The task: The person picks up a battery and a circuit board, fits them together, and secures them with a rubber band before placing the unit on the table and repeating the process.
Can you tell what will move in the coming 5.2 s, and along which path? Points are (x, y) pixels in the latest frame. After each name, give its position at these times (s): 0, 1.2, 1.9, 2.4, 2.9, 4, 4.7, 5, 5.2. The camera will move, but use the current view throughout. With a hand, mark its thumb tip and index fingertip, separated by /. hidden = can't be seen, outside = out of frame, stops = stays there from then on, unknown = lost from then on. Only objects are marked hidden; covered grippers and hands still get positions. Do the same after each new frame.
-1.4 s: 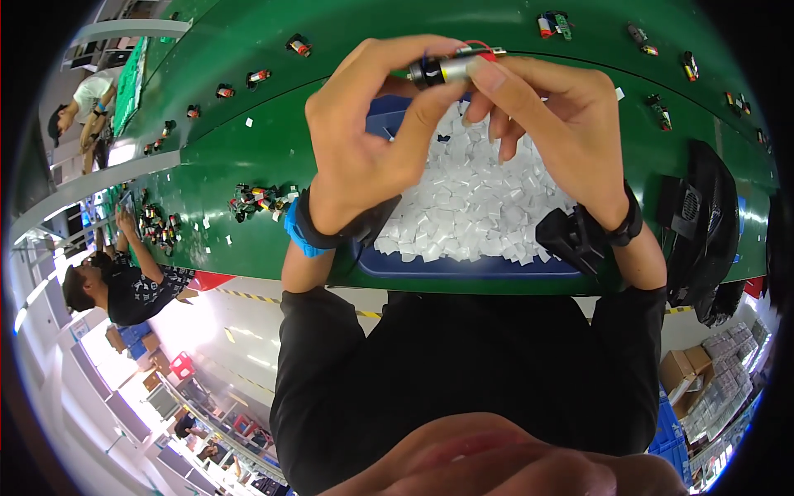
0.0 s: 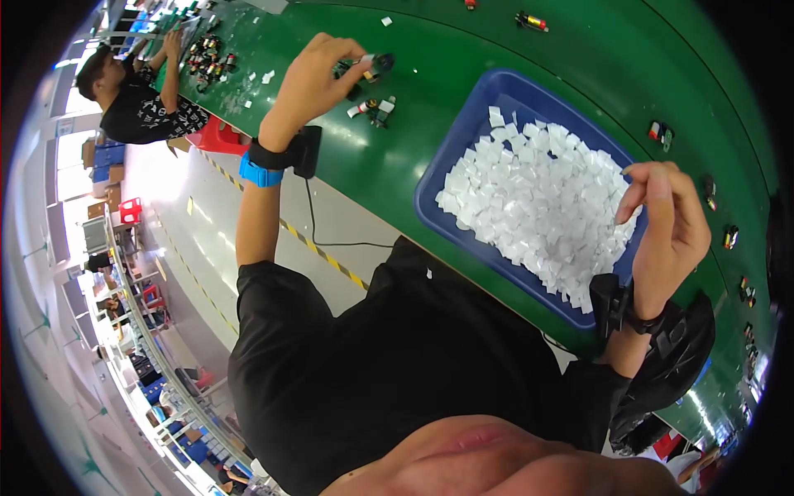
battery and circuit board unit: (376, 64) (672, 109) (649, 115) (648, 115) (649, 120) (647, 150) (641, 132) (645, 128) (652, 123)
left hand: (368, 62)/(364, 54) (640, 105)/(654, 88) (632, 124)/(640, 112) (633, 125)/(636, 113) (629, 132)/(634, 119) (617, 161)/(632, 132) (614, 134)/(641, 127) (629, 151)/(645, 128) (633, 133)/(641, 107)
right hand: (655, 175)/(633, 169) (659, 139)/(656, 118) (645, 163)/(662, 145) (641, 157)/(660, 153) (644, 157)/(658, 152) (643, 169)/(655, 141) (647, 165)/(657, 153) (651, 156)/(659, 140) (653, 143)/(669, 130)

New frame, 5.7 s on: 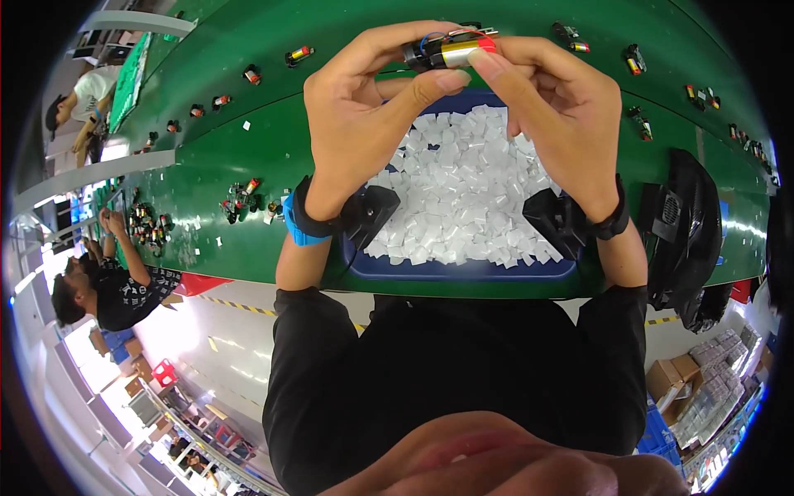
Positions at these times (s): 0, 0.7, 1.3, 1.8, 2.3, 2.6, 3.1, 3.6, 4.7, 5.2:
battery and circuit board unit: (452, 50) (439, 48) hidden hidden (315, 50) stops
battery and circuit board unit: (463, 36) (463, 36) (463, 36) (455, 63) (455, 68) (454, 78) (459, 64) (458, 70) (456, 86) (445, 91)
left hand: (456, 75)/(445, 23) (444, 49)/(441, 32) (456, 24)/outside (475, 53)/(465, 33) (446, 93)/(437, 87) (435, 91)/(433, 74) (450, 102)/(438, 79) (446, 106)/(435, 84) (452, 87)/(453, 59) (455, 118)/(455, 75)
right hand: (483, 68)/(474, 51) (475, 64)/(462, 56) (569, 9)/(553, 25) (490, 77)/(500, 58) (505, 87)/(499, 73) (501, 92)/(496, 81) (489, 87)/(491, 67) (488, 86)/(498, 58) (489, 99)/(465, 69) (488, 90)/(454, 69)

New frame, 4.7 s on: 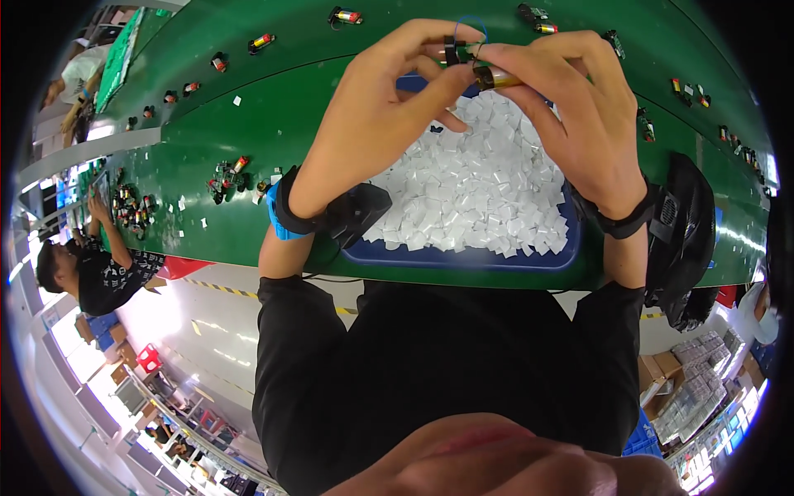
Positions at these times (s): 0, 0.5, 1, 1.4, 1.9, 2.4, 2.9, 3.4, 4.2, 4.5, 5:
battery and circuit board unit: (478, 67) (468, 71) (468, 35) (466, 45) (506, 55) (480, 52) (472, 49) outside outside (359, 4) (359, 4)
battery and circuit board unit: (537, 20) (537, 20) (537, 20) (537, 20) (537, 20) (537, 20) (537, 20) (537, 20) (500, 23) (494, 32) (488, 49)
left hand: (473, 69)/(474, 41) (473, 100)/(475, 57) (470, 56)/(464, 12) (474, 70)/(462, 22) (495, 81)/(488, 29) (485, 70)/(474, 31) (494, 62)/(496, 65) (394, 2)/outside (496, 20)/(485, 1) (499, 58)/(474, 21) (483, 84)/(473, 65)
right hand: (508, 85)/(491, 51) (510, 75)/(484, 49) (497, 81)/(509, 36) (507, 55)/(507, 26) (547, 57)/(570, 34) (519, 59)/(536, 26) (515, 59)/(502, 38) (663, 40)/(690, 97) (569, 25)/(587, 12) (527, 57)/(538, 53) (519, 91)/(521, 59)

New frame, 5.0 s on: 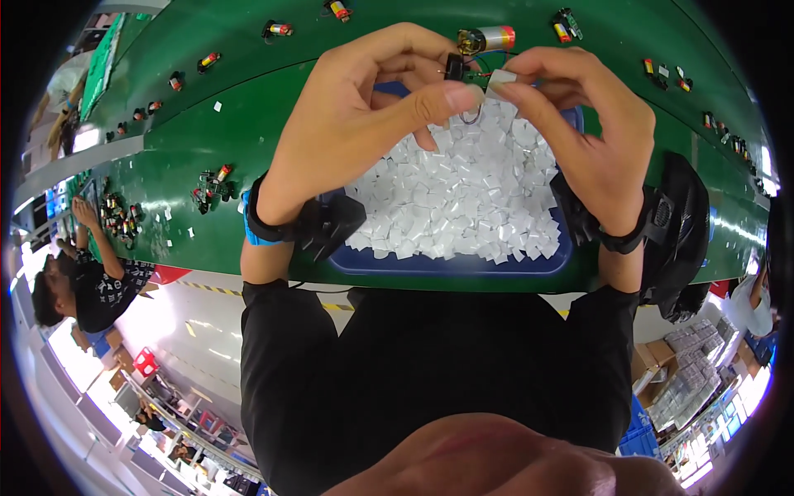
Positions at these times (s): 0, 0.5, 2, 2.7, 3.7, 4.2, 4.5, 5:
battery and circuit board unit: (479, 56) (476, 67) (474, 91) (462, 91) (485, 58) (450, 46) (421, 62) (388, 8)
left hand: (473, 96)/(462, 72) (460, 100)/(460, 64) (454, 84)/(473, 77) (475, 108)/(479, 80) (465, 86)/(463, 32) (459, 67)/(461, 31) (471, 61)/(478, 58) (432, 13)/(425, 15)
right hand: (512, 100)/(515, 66) (518, 84)/(511, 51) (503, 104)/(518, 84) (506, 94)/(507, 83) (503, 80)/(492, 47) (490, 71)/(485, 59) (492, 68)/(494, 43) (489, 90)/(484, 55)

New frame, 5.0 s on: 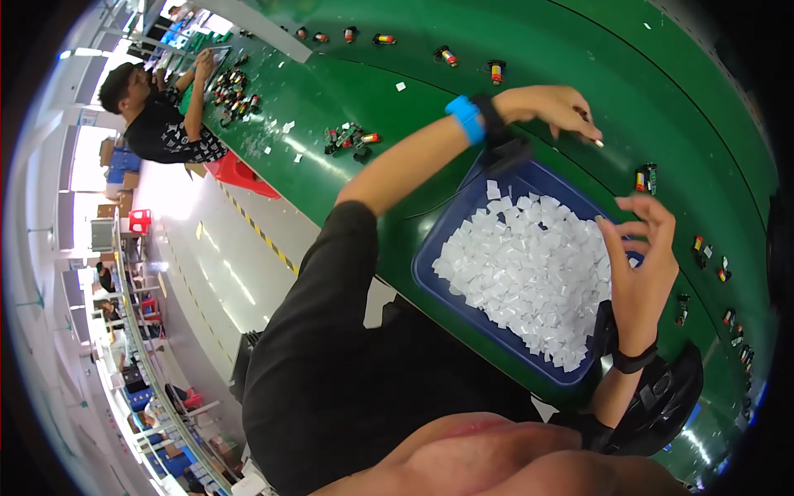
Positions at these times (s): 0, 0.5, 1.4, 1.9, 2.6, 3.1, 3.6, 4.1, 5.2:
battery and circuit board unit: (587, 128) (559, 105) stops
battery and circuit board unit: (645, 179) (646, 189) (616, 215) (622, 204) (640, 199) (634, 183) (631, 224) (618, 207) (644, 205)
left hand: (604, 148)/(595, 145) (640, 200)/(649, 172) (609, 233)/(630, 189) (604, 226)/(608, 216) (616, 208)/(618, 190) (613, 193)/(615, 171) (608, 206)/(612, 191) (594, 211)/(614, 201) (607, 213)/(627, 180)
right hand: (614, 227)/(625, 204) (611, 244)/(627, 213) (634, 236)/(643, 229) (635, 242)/(640, 233) (633, 227)/(645, 217) (631, 239)/(639, 222) (617, 244)/(631, 220) (619, 236)/(626, 225) (633, 216)/(623, 200)

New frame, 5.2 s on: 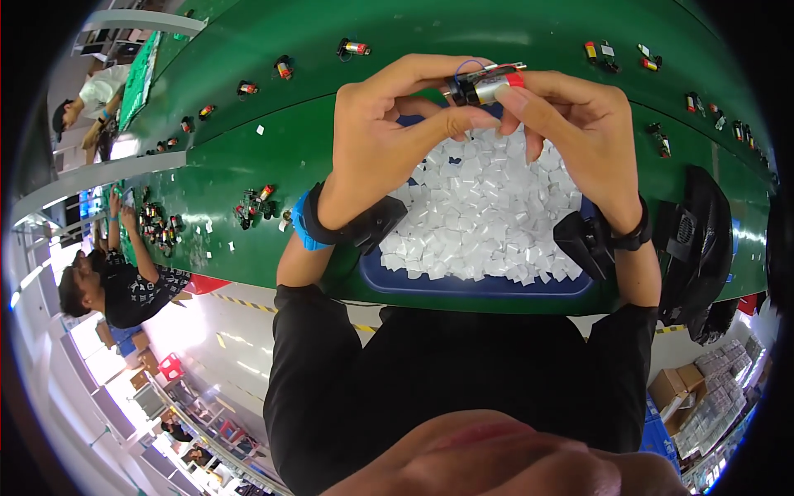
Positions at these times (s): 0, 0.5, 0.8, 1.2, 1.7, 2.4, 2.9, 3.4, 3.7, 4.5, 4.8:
battery and circuit board unit: (486, 86) (482, 92) (478, 94) (483, 88) (402, 42) (385, 37) stops
battery and circuit board unit: hidden hidden hidden hidden hidden (244, 210) (237, 218) (362, 98) (502, 89) (520, 64) (506, 82)
left hand: (479, 114)/(474, 63) (485, 112)/(481, 63) (489, 116)/(481, 71) (478, 94)/(484, 65) (421, 32)/(407, 21) (253, 214)/(241, 199) (249, 222)/(234, 206) (376, 139)/(352, 70) (465, 67)/(489, 77) (492, 99)/(504, 62) (469, 75)/(492, 56)
right hand: (509, 97)/(491, 85) (507, 101)/(489, 91) (504, 97)/(490, 90) (511, 86)/(486, 86) (526, 129)/(523, 60) (748, 302)/(758, 297) (742, 291)/(760, 286) unknown

